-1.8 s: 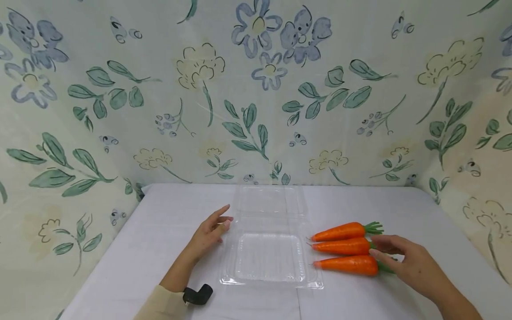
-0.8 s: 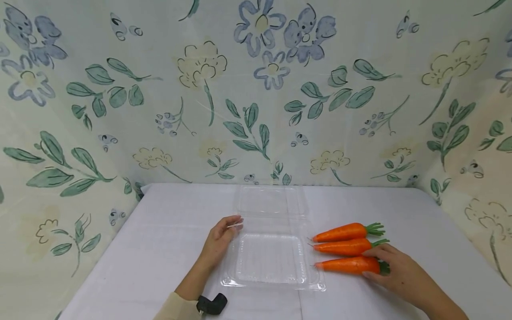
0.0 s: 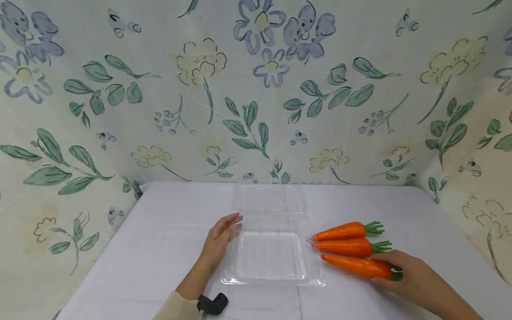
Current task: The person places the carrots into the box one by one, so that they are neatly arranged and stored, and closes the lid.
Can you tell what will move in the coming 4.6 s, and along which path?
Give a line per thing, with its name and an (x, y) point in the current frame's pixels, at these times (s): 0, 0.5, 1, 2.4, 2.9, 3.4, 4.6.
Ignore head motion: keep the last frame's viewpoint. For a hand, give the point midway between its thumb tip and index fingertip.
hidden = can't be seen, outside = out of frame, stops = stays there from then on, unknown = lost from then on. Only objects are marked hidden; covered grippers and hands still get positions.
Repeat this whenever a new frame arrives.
orange carrot with green top: (364, 268) (344, 245) (286, 256) (281, 269) stops
orange carrot with green top: (352, 247) (352, 247) (352, 247) (352, 247) (352, 247) (353, 256) (343, 229)
right hand: (377, 272) (357, 251) (298, 259) (293, 270) (333, 254) (365, 266) (357, 235)

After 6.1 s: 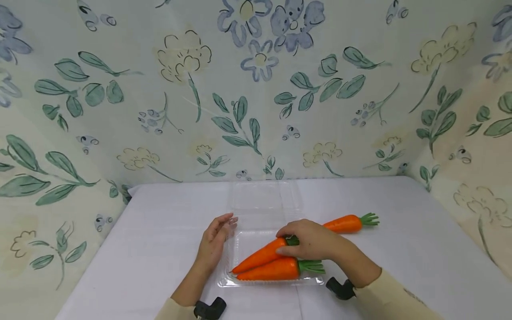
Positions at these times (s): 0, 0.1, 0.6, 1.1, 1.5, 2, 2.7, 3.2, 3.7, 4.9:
orange carrot with green top: (345, 224) (345, 224) (345, 224) (343, 225) (343, 221) (345, 216) (306, 213) (276, 228) (263, 236) (273, 228)
right hand: (281, 247) (283, 244) (304, 231) (347, 222) (351, 224) (354, 220) (314, 212) (287, 225) (277, 232) (295, 204)

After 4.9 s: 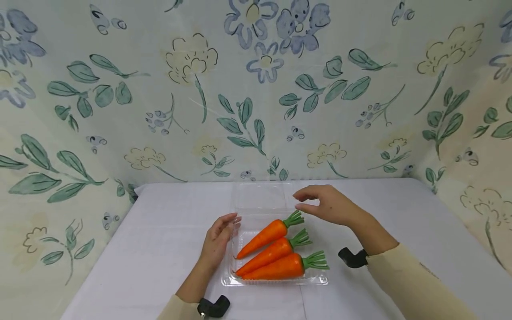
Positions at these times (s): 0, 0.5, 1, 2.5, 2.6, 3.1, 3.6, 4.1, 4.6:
clear plastic clamshell box: (271, 237) (271, 237) (271, 237) (273, 220) (273, 222) (274, 224) (274, 227) stops
left hand: (237, 220) (230, 209) (237, 213) (241, 199) (240, 199) (236, 196) (235, 198) (231, 216) (235, 235)
right hand: (299, 205) (319, 206) (311, 213) (312, 197) (313, 198) (314, 199) (319, 197) (327, 226) (326, 235)

